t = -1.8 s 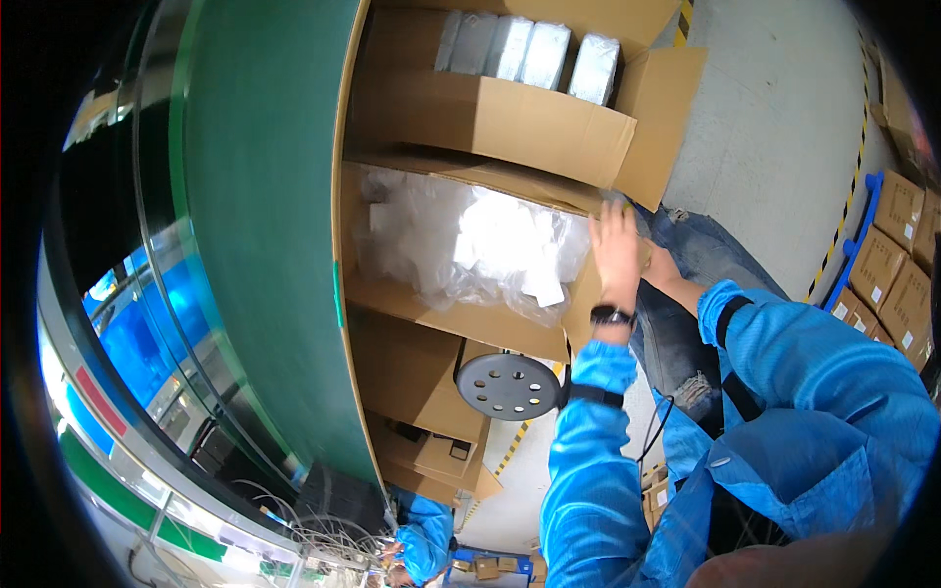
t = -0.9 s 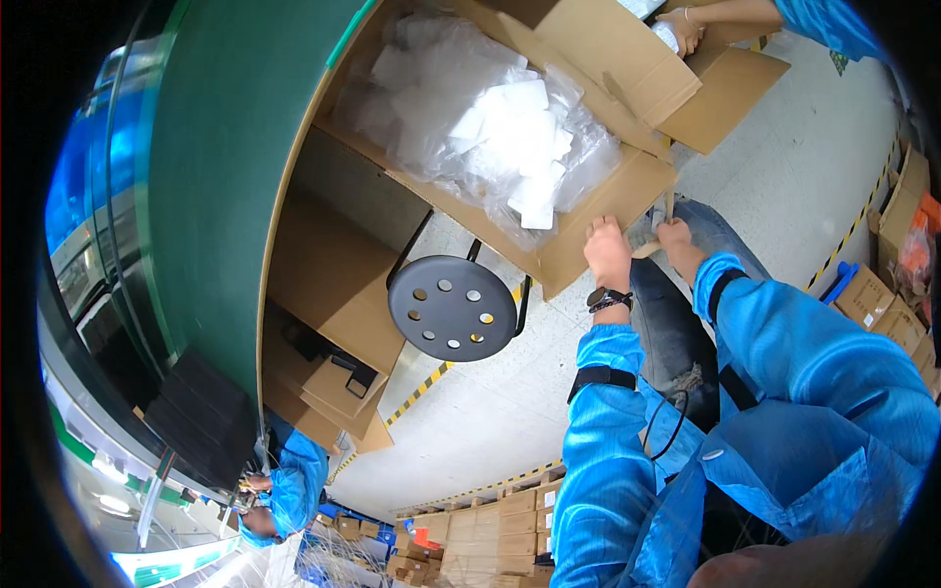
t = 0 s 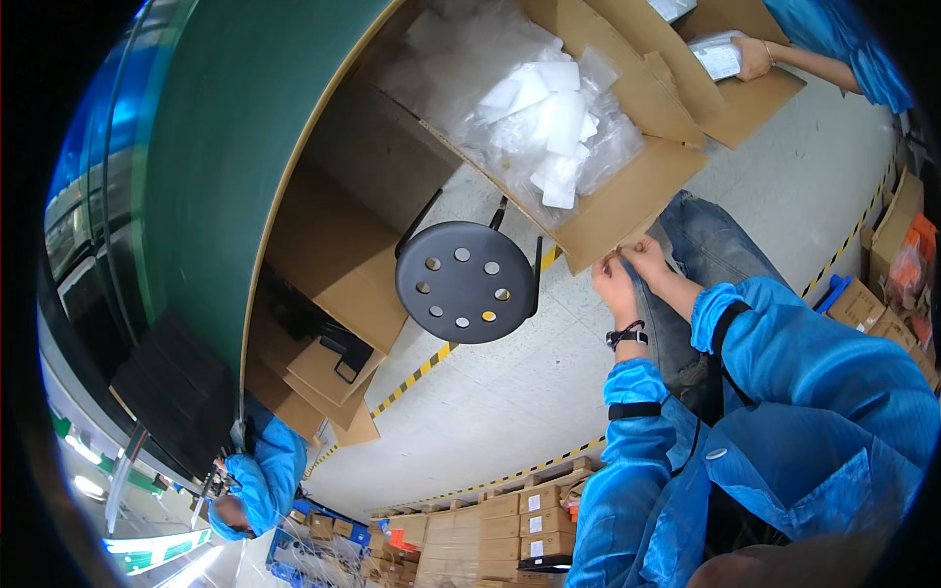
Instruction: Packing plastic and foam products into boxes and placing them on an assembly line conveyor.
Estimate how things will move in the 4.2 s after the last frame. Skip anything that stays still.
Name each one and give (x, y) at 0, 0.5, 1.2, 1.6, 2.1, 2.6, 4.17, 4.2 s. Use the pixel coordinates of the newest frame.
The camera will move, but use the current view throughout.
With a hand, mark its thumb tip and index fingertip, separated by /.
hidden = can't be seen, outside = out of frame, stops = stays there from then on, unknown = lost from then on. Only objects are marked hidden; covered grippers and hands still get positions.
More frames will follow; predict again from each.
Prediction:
strip of brown packing tape: (617, 250) (577, 278) (543, 272) (544, 251) (547, 246) (545, 244) hidden hidden
left hand: (610, 254)/(608, 251) (581, 275)/(594, 277) (529, 269)/(535, 262) (529, 238)/(536, 243) (499, 205)/(529, 207) (520, 211)/(505, 213) unknown
right hand: (620, 251)/(616, 240) (592, 276)/(588, 268) (572, 250)/(575, 239) (573, 256)/(576, 249) (568, 279)/(562, 253) (585, 286)/(568, 255) unknown

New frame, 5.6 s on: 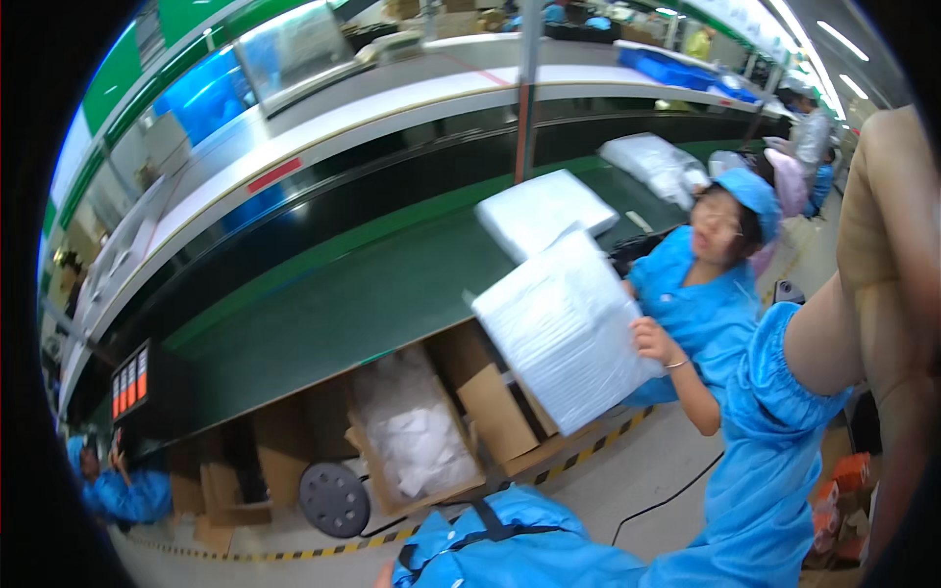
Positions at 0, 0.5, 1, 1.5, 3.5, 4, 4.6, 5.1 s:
left hand: (446, 487)/(448, 484) outside (298, 519)/(300, 520) (265, 426)/(253, 410) (289, 357)/(297, 349) (302, 373)/(309, 367) (311, 409)/(314, 402) (297, 453)/(298, 447)
right hand: (857, 239)/(867, 222) (201, 483)/(155, 401) (145, 520)/(112, 487) (334, 429)/(350, 409) (341, 348)/(360, 340) (330, 345)/(345, 335) (323, 344)/(333, 334) (387, 501)/(389, 500)

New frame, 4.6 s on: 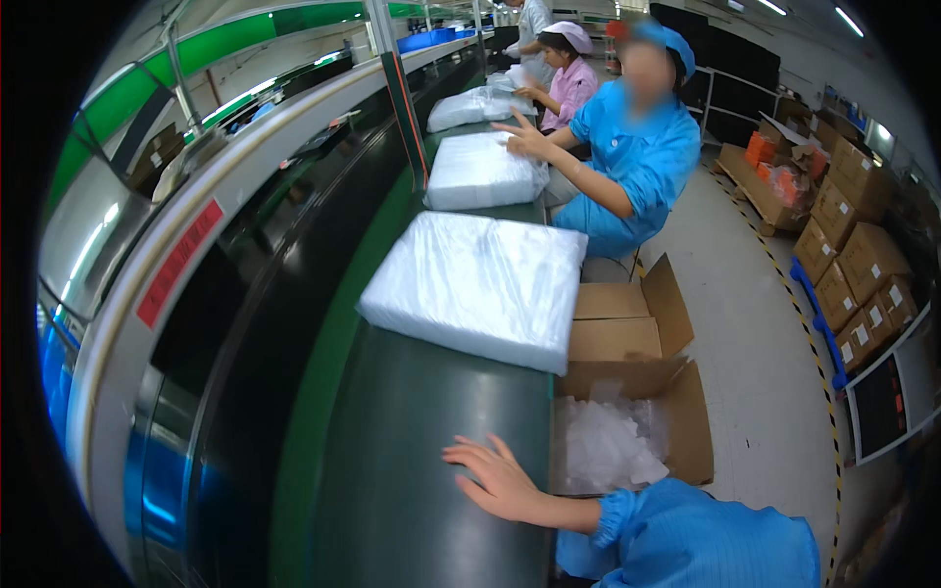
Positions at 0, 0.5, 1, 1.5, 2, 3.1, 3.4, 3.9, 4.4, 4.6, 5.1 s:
large clear plastic bag of wrapped cases: (478, 287) (478, 287) (478, 287) (478, 287) (478, 287) (434, 364) (412, 374) (406, 384) (397, 401) (405, 407) (382, 415)
left hand: (516, 575)/(501, 569) outside outside (550, 568)/(550, 570) (546, 568)/(545, 568) (510, 528)/(505, 513) (417, 429)/(399, 404) (405, 451)/(381, 427) (428, 449)/(402, 426) (426, 452)/(404, 429) (422, 456)/(390, 435)
right hand: (460, 476)/(452, 450) (679, 500)/(674, 502) (690, 518)/(686, 521) (701, 515)/(699, 518) (602, 373)/(590, 364) (483, 336)/(471, 324) (440, 399)/(426, 376) (431, 419)/(427, 408) (446, 403)/(440, 394) (450, 411)/(448, 401) (413, 406)/(416, 397)

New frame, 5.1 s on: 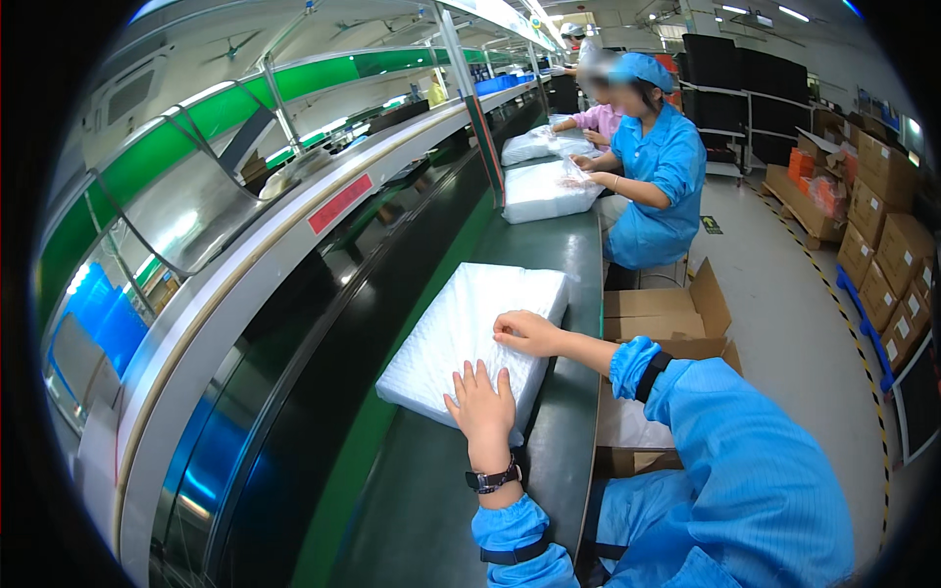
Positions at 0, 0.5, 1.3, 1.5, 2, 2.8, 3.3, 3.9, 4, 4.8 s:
left hand: (503, 373)/(477, 363) (500, 376)/(466, 369) (515, 383)/(467, 364) (516, 387)/(459, 367) (517, 385)/(459, 368) (521, 374)/(454, 367) (520, 379)/(502, 351) (510, 382)/(490, 359) unknown
right hand: (498, 340)/(501, 337) (506, 347)/(510, 341) (511, 354)/(511, 349) (551, 360)/(551, 355) (568, 374)/(571, 369) (552, 315)/(554, 301) (580, 311)/(590, 308) (546, 384)/(538, 370) (549, 411)/(535, 399) (649, 374)/(641, 368)

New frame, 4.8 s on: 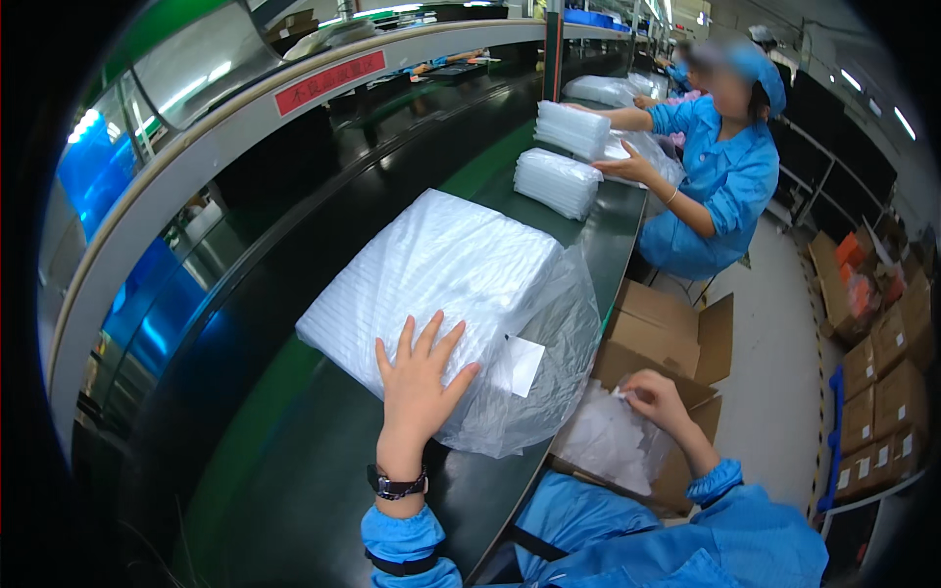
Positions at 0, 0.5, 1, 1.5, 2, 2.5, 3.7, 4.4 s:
large clear plastic bag of wrapped cases: (441, 312) (439, 308) (430, 306) (432, 308) (435, 307) (425, 367) (385, 410) (383, 404)
stack of white plastic-wrapped cases: hidden hidden hidden hidden (595, 301) (592, 202) (528, 258) (528, 258)
left hand: (476, 368)/(460, 328) (477, 375)/(462, 332) (480, 379)/(456, 328) (476, 378)/(445, 318) (462, 383)/(432, 321) (425, 454)/(395, 393) (412, 513)/(369, 453) (350, 474)/(332, 435)
right hand: (631, 405)/(625, 395) (530, 352)/(527, 309) (522, 306)/(482, 257) (511, 313)/(464, 270) (618, 356)/(600, 259) (600, 251)/(626, 174) (556, 436)/(543, 417) (444, 479)/(393, 428)

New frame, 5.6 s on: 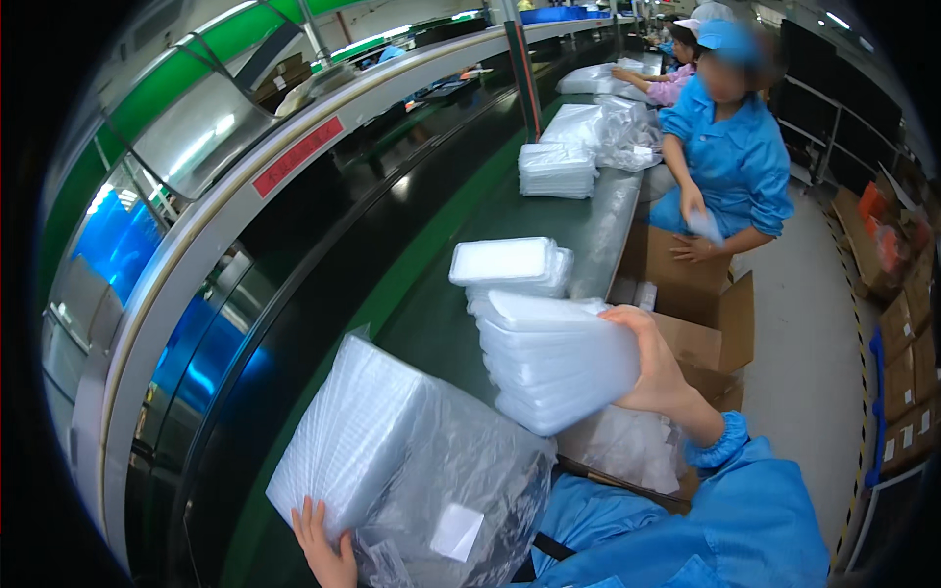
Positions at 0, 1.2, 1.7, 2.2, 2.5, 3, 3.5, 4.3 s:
large clear plastic bag of wrapped cases: (397, 463) (358, 472) stops
stack of white plastic-wrapped cases: (556, 360) (471, 309) (462, 320) (478, 323) stops
clear phone case: hidden hidden (459, 307) (658, 375) (688, 465) (702, 451) (679, 301) (676, 334)
small plastic sleeve with foam insert: hidden hidden (459, 307) (655, 377) (684, 464) (607, 400) hidden hidden
left hand: (351, 540)/(319, 505) (392, 458)/(380, 404) (415, 300)/(404, 299) (636, 369)/(639, 369) (679, 446)/(671, 448) (617, 405)/(615, 395) (630, 446)/(624, 410) (553, 407)/(557, 365)
right hand: (595, 390)/(611, 326) (484, 352)/(480, 311) (490, 343)/(503, 286) (674, 383)/(673, 336) (693, 460)/(685, 447) (716, 440)/(715, 445) (705, 303)/(700, 311) (689, 341)/(697, 339)

